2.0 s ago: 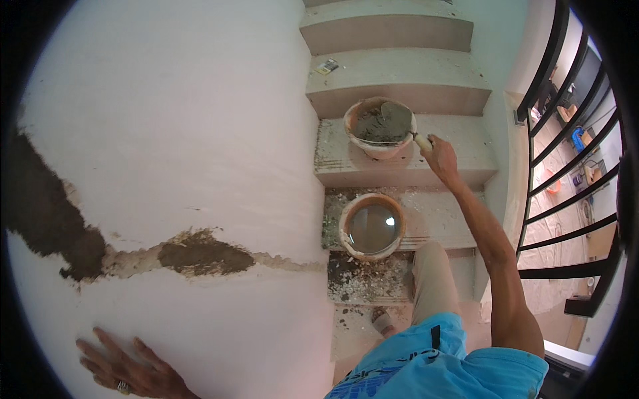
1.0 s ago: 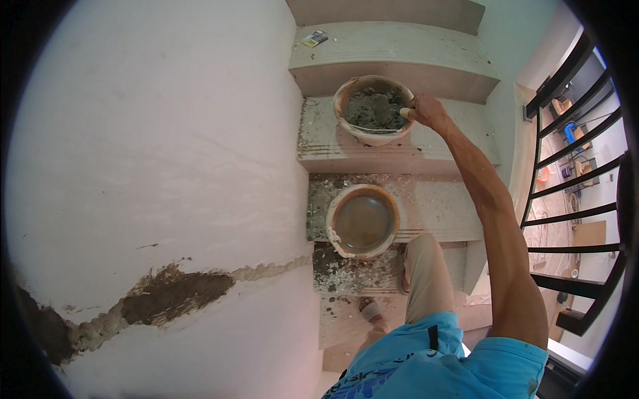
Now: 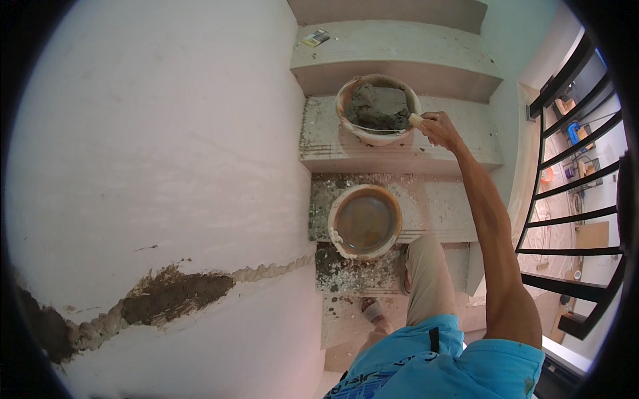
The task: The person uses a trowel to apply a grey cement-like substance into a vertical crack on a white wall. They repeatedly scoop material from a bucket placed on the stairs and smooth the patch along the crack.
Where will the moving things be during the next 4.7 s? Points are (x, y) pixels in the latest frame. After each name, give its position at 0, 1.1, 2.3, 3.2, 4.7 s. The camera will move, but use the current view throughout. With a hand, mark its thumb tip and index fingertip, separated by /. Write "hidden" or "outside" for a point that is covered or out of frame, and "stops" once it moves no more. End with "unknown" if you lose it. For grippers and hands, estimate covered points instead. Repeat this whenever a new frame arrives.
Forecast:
metal trowel with wooden handle: (396, 108) (388, 129) (228, 314) (138, 302) (159, 287)
right hand: (420, 122)/(419, 128) (407, 167)/(402, 165) (276, 383)/(259, 332) (217, 341)/(181, 327) (247, 317)/(198, 294)

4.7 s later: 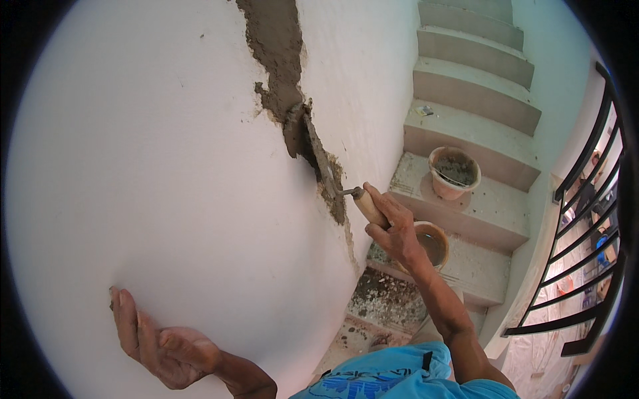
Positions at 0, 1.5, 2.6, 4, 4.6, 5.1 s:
metal trowel with wooden handle: (327, 175) (330, 162) (334, 139) (333, 194) (324, 173) (328, 186)
right hand: (372, 227)/(368, 183) (376, 200)/(369, 178) (386, 186)/(378, 145) (370, 234)/(363, 201) (373, 229)/(365, 192) (366, 230)/(359, 198)

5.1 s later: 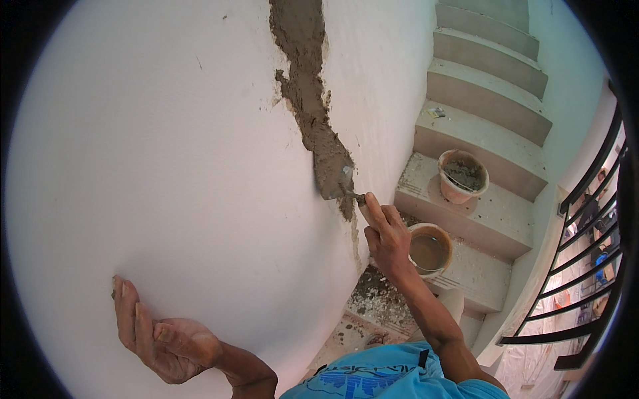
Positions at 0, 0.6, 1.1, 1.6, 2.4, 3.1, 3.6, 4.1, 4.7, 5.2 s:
metal trowel with wooden handle: (338, 182) (350, 171) (340, 189) (341, 185) (340, 187) (333, 182) (337, 177) (336, 168) (317, 170) (335, 132)
right hand: (373, 228)/(370, 196) (383, 234)/(387, 190) (380, 241)/(376, 204) (376, 235)/(371, 200) (374, 245)/(376, 204) (369, 240)/(367, 202) (365, 240)/(369, 199) (365, 232)/(371, 189) (358, 232)/(356, 197) (370, 197)/(370, 160)

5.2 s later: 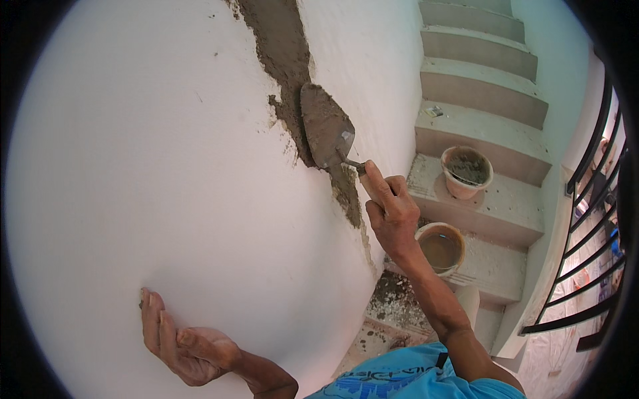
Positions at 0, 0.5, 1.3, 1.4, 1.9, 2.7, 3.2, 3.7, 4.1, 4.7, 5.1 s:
metal trowel with wooden handle: (333, 143) (324, 135) (337, 153) (331, 151) (337, 161) (335, 185) (333, 183) (329, 175) (346, 196) (331, 193) (338, 202)
right hand: (374, 201)/(368, 166) (370, 194)/(363, 155) (374, 214)/(369, 171) (371, 213)/(366, 170) (376, 218)/(371, 178) (375, 232)/(363, 201) (375, 236)/(366, 203) (372, 233)/(367, 194) (380, 247)/(377, 209) (370, 245)/(364, 211) (372, 252)/(367, 217)

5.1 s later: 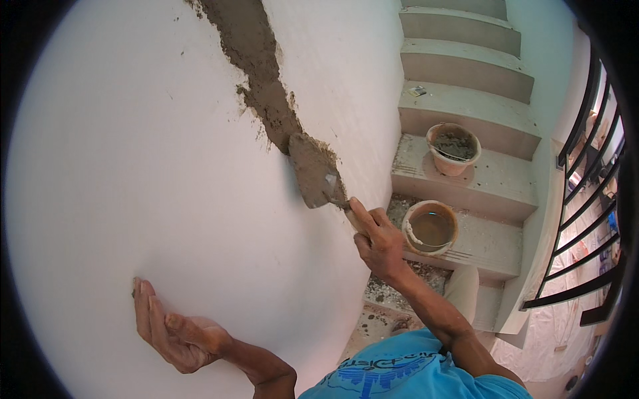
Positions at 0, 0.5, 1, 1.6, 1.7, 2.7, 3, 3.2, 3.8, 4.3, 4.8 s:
metal trowel with wooden handle: (323, 186) (319, 176) (322, 179) (324, 168) (317, 164) (330, 195) (306, 155) (285, 141) (302, 140) (307, 155) (305, 137)
left hand: (162, 318)/(146, 290) (163, 318)/(150, 290) (163, 317)/(151, 290) (164, 315)/(153, 288) (165, 316)/(153, 288) (166, 316)/(154, 289) (168, 315)/(156, 289) stops
right hand: (362, 233)/(352, 198) (360, 227)/(352, 189) (357, 231)/(350, 192) (363, 227)/(355, 184) (359, 226)/(352, 180) (360, 246)/(357, 207) (349, 218)/(345, 170) (339, 204)/(327, 156) (350, 200)/(341, 153) (358, 209)/(348, 162) (370, 186)/(350, 140)

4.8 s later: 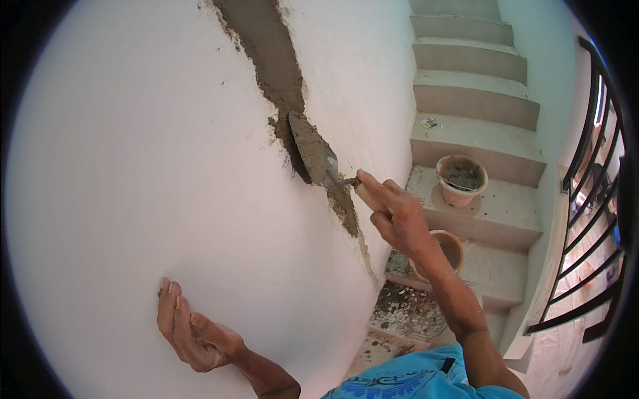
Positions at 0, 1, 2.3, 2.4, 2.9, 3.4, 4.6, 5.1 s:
metal trowel with wooden handle: (323, 166) (315, 174) (305, 171) (312, 176) (317, 183) (327, 195) (334, 223) (339, 236)
left hand: (186, 315)/(180, 294) (191, 315)/(187, 294) (195, 368)/(178, 355) (195, 368)/(178, 355) (196, 368)/(179, 354) (197, 369)/(179, 355) (191, 367)/(177, 355) (190, 367)/(176, 354)
right hand: (381, 213)/(364, 170) (360, 226)/(351, 184) (348, 236)/(339, 188) (352, 238)/(341, 193) (354, 245)/(346, 198) (356, 255)/(352, 211) (361, 278)/(362, 237) (366, 288)/(365, 248)

